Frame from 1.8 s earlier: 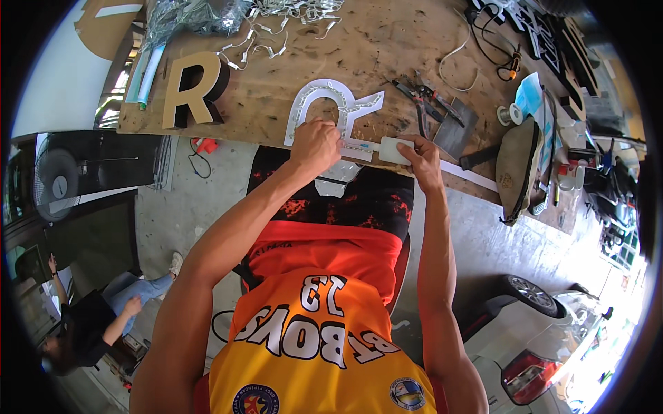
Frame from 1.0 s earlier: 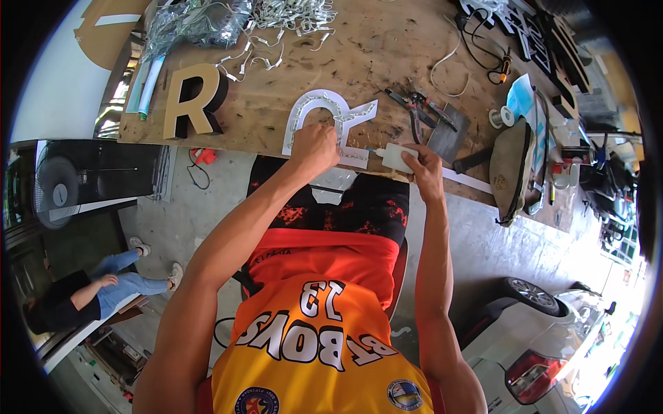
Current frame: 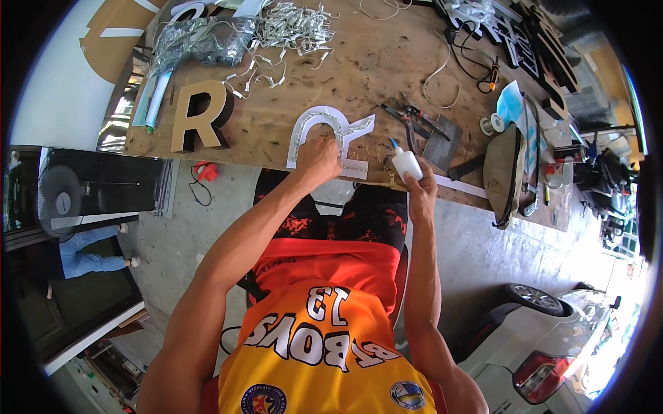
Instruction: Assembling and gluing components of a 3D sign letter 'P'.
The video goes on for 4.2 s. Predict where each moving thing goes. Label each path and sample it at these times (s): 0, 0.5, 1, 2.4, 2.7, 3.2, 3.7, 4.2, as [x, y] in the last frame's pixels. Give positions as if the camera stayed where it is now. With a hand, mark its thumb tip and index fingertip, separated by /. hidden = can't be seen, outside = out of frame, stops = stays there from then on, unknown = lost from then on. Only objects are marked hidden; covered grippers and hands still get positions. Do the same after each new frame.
white glue bottle with blue nozzle: [405, 164] [393, 145] stops
left hand: [336, 162]/[328, 159] [340, 160]/[330, 157] [341, 163]/[332, 156] [354, 174]/[346, 168] [350, 177]/[347, 170] [347, 178]/[346, 168] [343, 182]/[346, 165] [355, 166]/[360, 161]
right hand: [408, 169]/[409, 160] [390, 152]/[400, 144] [393, 153]/[405, 148] [361, 158]/[367, 159] [365, 169]/[364, 163] [360, 165]/[365, 166] [363, 173]/[364, 166] [364, 173]/[365, 168]

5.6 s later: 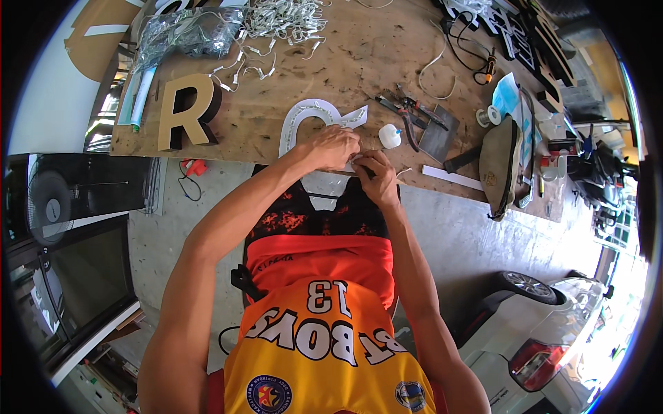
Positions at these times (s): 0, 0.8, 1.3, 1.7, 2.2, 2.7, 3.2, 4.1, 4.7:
white letter R panel with LED strips: [323, 135] [320, 135] [319, 134] [319, 134] [319, 135] [320, 137] [318, 140] [308, 128] [309, 125]
left hand: [345, 158]/[346, 155] [345, 164]/[346, 161] [339, 162]/[343, 163] [341, 163]/[345, 162] [343, 162]/[346, 163] [347, 169]/[348, 165] [278, 148]/[281, 139] [316, 164]/[321, 159] [328, 139]/[332, 132]
right hand: [358, 168]/[357, 162] [352, 170]/[356, 168] [348, 167]/[353, 170] [349, 171]/[354, 173] [353, 172]/[355, 168] [356, 187]/[355, 172] [325, 178]/[326, 167] [342, 156]/[339, 144] [337, 161]/[342, 148]

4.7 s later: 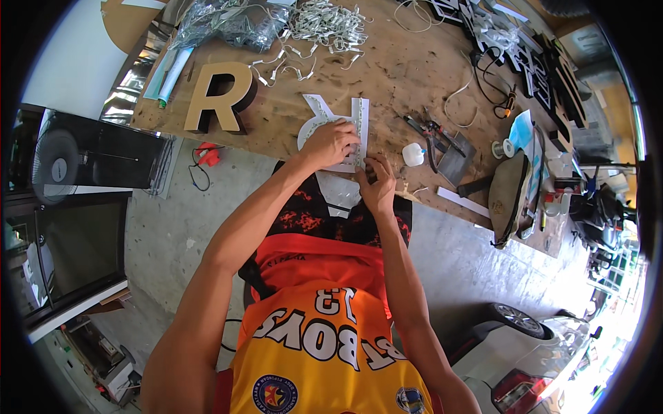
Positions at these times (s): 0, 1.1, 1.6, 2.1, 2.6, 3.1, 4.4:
white letter R panel with LED strips: [337, 132] [327, 158] stops
white glue bottle with blue nozzle: [413, 154] [425, 145] [390, 178] [383, 180] [384, 179] [390, 182] [402, 176]
left hand: [352, 149]/[357, 142] [347, 155]/[350, 141] [350, 153]/[351, 144] [350, 152]/[351, 145] [349, 153]/[351, 146] [346, 153]/[350, 147] [348, 155]/[357, 161]
right hand: [358, 171]/[365, 160] [414, 145]/[436, 143] [384, 180]/[396, 166] [377, 183]/[385, 172] [378, 181]/[386, 172] [383, 184]/[392, 175] [398, 178]/[412, 166]

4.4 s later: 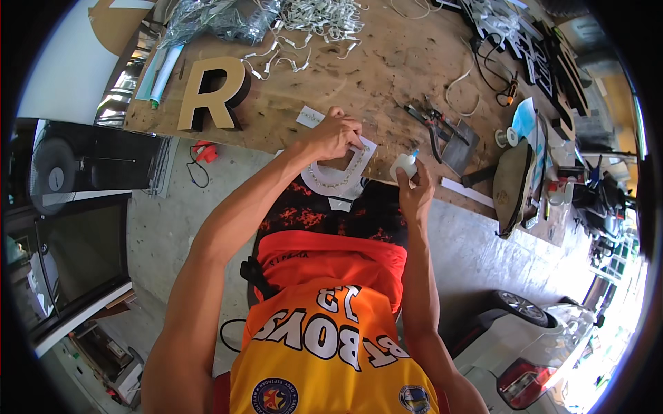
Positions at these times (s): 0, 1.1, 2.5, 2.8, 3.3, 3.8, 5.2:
white glue bottle with blue nozzle: [404, 168] [380, 179] [400, 185] [397, 185] [397, 186] [395, 186] [408, 171]
left hand: [348, 147]/[357, 152] [349, 146]/[355, 151] [346, 148]/[353, 150] [344, 146]/[352, 149] [345, 147]/[351, 150] [359, 154]/[350, 152] [354, 143]/[352, 139]
right hand: [400, 169]/[414, 157] [376, 179]/[384, 168] [398, 184]/[407, 174] [395, 185]/[404, 174] [395, 185]/[404, 174] [392, 186]/[400, 174] [405, 172]/[415, 160]

